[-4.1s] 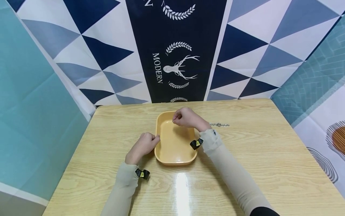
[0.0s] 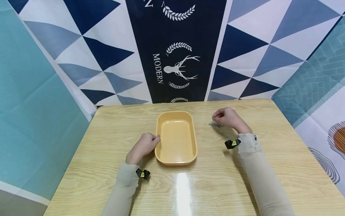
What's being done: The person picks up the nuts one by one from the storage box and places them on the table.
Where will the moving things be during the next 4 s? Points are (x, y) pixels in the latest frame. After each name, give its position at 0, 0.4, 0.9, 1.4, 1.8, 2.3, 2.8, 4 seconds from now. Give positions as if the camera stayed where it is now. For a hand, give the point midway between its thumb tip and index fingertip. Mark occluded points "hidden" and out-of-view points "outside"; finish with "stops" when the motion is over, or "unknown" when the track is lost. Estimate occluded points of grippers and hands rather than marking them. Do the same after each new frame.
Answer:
small metal nut: (212, 118) (215, 118) (219, 119) (221, 121) (224, 121) (227, 123) (229, 125) (231, 126)
right hand: (219, 118) (221, 118) (225, 119) (228, 120) (231, 121) (233, 122) (235, 125) (237, 126)

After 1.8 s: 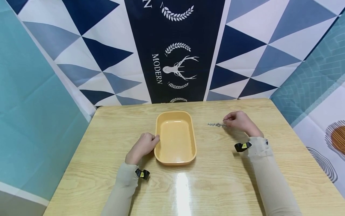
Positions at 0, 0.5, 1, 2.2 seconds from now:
small metal nut: (223, 121) (226, 123) (228, 124) (229, 126)
right hand: (229, 121) (232, 122) (234, 125) (235, 126)

